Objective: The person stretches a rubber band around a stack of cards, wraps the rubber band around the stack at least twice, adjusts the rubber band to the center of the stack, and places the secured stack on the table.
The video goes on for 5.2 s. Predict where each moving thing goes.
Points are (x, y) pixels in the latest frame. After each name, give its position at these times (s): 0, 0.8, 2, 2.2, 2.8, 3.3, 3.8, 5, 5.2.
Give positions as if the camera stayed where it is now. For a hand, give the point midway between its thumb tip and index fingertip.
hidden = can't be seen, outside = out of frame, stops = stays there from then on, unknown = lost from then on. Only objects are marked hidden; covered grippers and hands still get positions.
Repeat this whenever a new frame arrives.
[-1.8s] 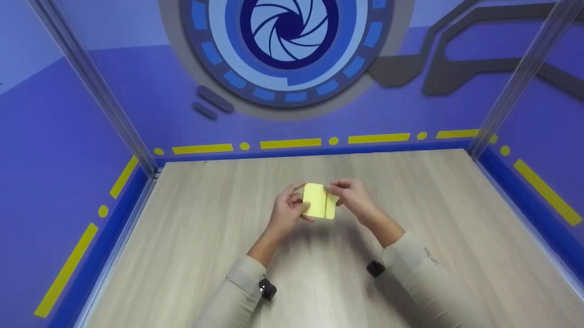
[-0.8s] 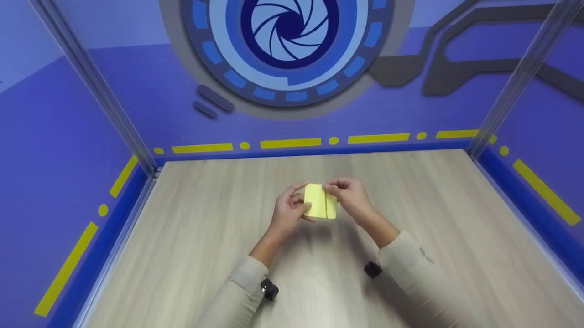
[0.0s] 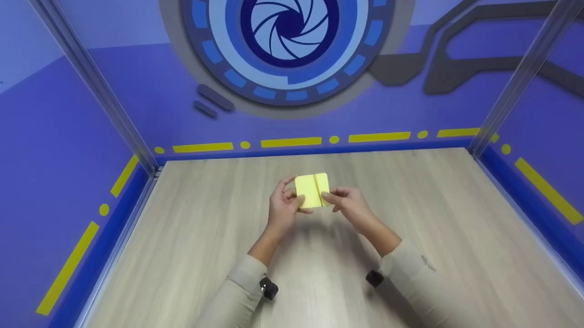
stack of yellow cards: (312, 190) (311, 189) (316, 189) (316, 189) (317, 195) (322, 201) stops
thin brown rubber band: (318, 190) (315, 188) (318, 189) (319, 189) (319, 195) (325, 202) stops
left hand: (304, 189) (302, 187) (305, 189) (307, 189) (309, 193) (314, 196) stops
right hand: (325, 199) (319, 205) (317, 209) (318, 209) (329, 196) (330, 192) stops

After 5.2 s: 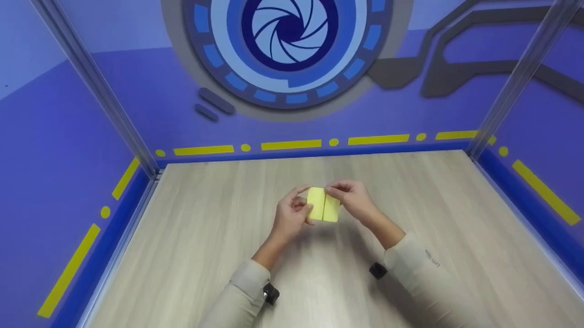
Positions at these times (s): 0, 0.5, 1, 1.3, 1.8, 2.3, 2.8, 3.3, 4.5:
thin brown rubber band: (324, 205) (324, 203) (323, 201) (323, 200) (324, 201) (321, 201) (317, 198) (317, 195) (317, 200)
right hand: (328, 193) (328, 192) (328, 192) (328, 191) (329, 191) (333, 193) (332, 207) (323, 212) (332, 206)

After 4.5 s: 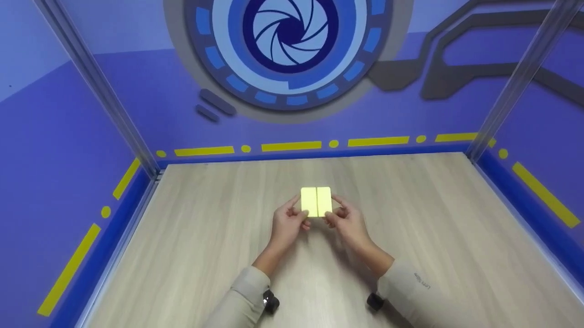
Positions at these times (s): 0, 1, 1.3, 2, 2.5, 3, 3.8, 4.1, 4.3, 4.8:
left hand: (307, 206) (305, 210) (306, 216) (308, 218) (305, 216) (305, 212) stops

